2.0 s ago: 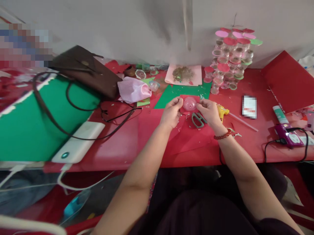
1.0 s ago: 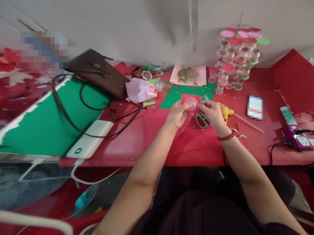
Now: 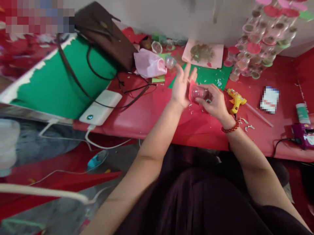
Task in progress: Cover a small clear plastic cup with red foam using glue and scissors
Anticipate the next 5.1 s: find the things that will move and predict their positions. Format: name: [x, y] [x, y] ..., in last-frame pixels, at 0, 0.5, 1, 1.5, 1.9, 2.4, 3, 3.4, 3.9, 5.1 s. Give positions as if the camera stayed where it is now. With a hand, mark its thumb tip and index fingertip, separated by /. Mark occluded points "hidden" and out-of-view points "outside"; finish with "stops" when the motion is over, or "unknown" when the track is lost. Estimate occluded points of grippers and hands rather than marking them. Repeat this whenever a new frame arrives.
clear plastic cup with red foam piece: [197, 93] [165, 114] [166, 115] [166, 117] [168, 112] [165, 99] [208, 82] [205, 84] [206, 84] [209, 85]
left hand: [180, 62]/[192, 63] [145, 67]/[157, 65] [193, 98]/[188, 84] [135, 85]/[144, 83] [175, 113]/[171, 106] [170, 103]/[168, 93] [206, 84]/[202, 77] [207, 86]/[203, 83] [206, 84]/[202, 84] [204, 89]/[202, 88]
right hand: [194, 100]/[194, 89] [167, 116]/[164, 110] [141, 100]/[144, 81] unknown

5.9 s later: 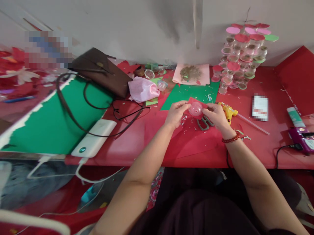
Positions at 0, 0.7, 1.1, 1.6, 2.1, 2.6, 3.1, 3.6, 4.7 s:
clear plastic cup with red foam piece: [196, 108] [196, 108] [196, 106] [195, 109] [194, 108] [196, 106] [196, 106] [196, 105] [193, 103]
left hand: [192, 105]/[190, 108] [191, 104]/[182, 112] [191, 101]/[189, 99] [188, 103]/[189, 107] [188, 99]/[186, 104] [184, 100]/[179, 98] [191, 102]/[190, 108] [191, 100]/[184, 109] [189, 98]/[184, 105]
right hand: [203, 110]/[210, 113] [203, 109]/[209, 113] [205, 108]/[209, 113] [202, 109]/[208, 115] [201, 109]/[207, 114] [203, 107]/[208, 112] [202, 107]/[206, 111] [202, 107]/[206, 111] [201, 104]/[202, 110]

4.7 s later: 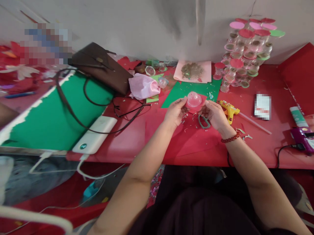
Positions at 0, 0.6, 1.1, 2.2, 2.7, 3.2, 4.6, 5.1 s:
clear plastic cup with red foam piece: [194, 101] [194, 100] [198, 105] [201, 101] [200, 101] [203, 98] [176, 93] [178, 93]
grey-green handled scissors: [203, 119] [203, 119] [203, 119] [203, 119] [203, 119] [203, 119] [201, 113] [202, 111]
left hand: [190, 95]/[185, 103] [190, 93]/[184, 103] [192, 99]/[191, 104] [201, 107]/[198, 109] [201, 105]/[197, 109] [198, 103]/[195, 104] [177, 92]/[170, 93] [179, 92]/[172, 92]
right hand: [203, 101]/[204, 108] [198, 107]/[201, 110] [205, 99]/[205, 106] [205, 102]/[206, 105] [200, 105]/[200, 109] [205, 99]/[208, 105] [202, 117]/[205, 111] [205, 117]/[205, 113]

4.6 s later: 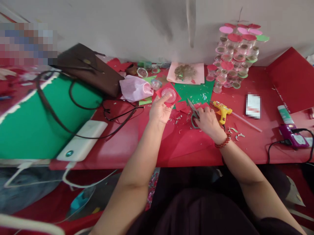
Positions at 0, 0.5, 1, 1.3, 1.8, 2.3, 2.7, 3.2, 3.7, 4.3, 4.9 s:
clear plastic cup with red foam piece: [169, 95] [171, 95] [172, 97] [176, 98] [179, 97] [177, 98] [177, 97] [176, 96] [175, 96] [174, 95] [177, 96]
left hand: [170, 94]/[163, 95] [172, 94]/[165, 93] [172, 93]/[168, 94] [175, 92]/[174, 93] [176, 94]/[178, 95] [176, 93]/[177, 94] [175, 95]/[175, 93] [174, 93]/[173, 93] [173, 92]/[170, 92] [171, 91]/[167, 90] [174, 92]/[169, 89]
right hand: [197, 118]/[199, 112] [199, 118]/[199, 114] [191, 112]/[192, 100] [191, 108]/[194, 108] [189, 111]/[191, 109] [189, 111]/[192, 108] [188, 111]/[190, 110] [187, 111]/[190, 110] [187, 111]/[189, 109] [187, 112]/[187, 111] [189, 111]/[191, 109]

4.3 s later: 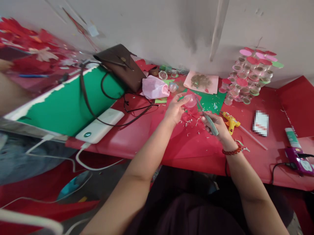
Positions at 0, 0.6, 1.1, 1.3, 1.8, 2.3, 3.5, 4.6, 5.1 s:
clear plastic cup with red foam piece: [190, 101] [193, 101] [195, 104] [195, 104] [193, 103] [191, 102] [196, 103] [194, 101] [193, 100]
left hand: [190, 96]/[185, 95] [192, 98]/[186, 94] [195, 101]/[190, 96] [195, 100]/[190, 95] [193, 98]/[187, 94] [190, 97]/[185, 93] [198, 104]/[191, 99] [195, 101]/[189, 96] [193, 100]/[187, 96]
right hand: [201, 117]/[198, 116] [202, 117]/[203, 115] [204, 116]/[205, 115] [204, 116]/[205, 116] [203, 117]/[202, 117] [201, 118]/[201, 116] [204, 115]/[206, 115] stops

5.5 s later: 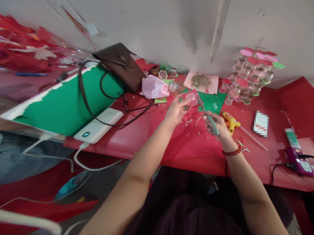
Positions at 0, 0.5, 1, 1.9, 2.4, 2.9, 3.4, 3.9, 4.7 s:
left hand: [191, 99]/[185, 96] [191, 99]/[186, 97] [195, 104]/[190, 100] [194, 102]/[189, 98] [192, 100]/[187, 97] [190, 99]/[186, 95] [188, 98]/[183, 95] [188, 97]/[183, 95] [193, 100]/[190, 96]

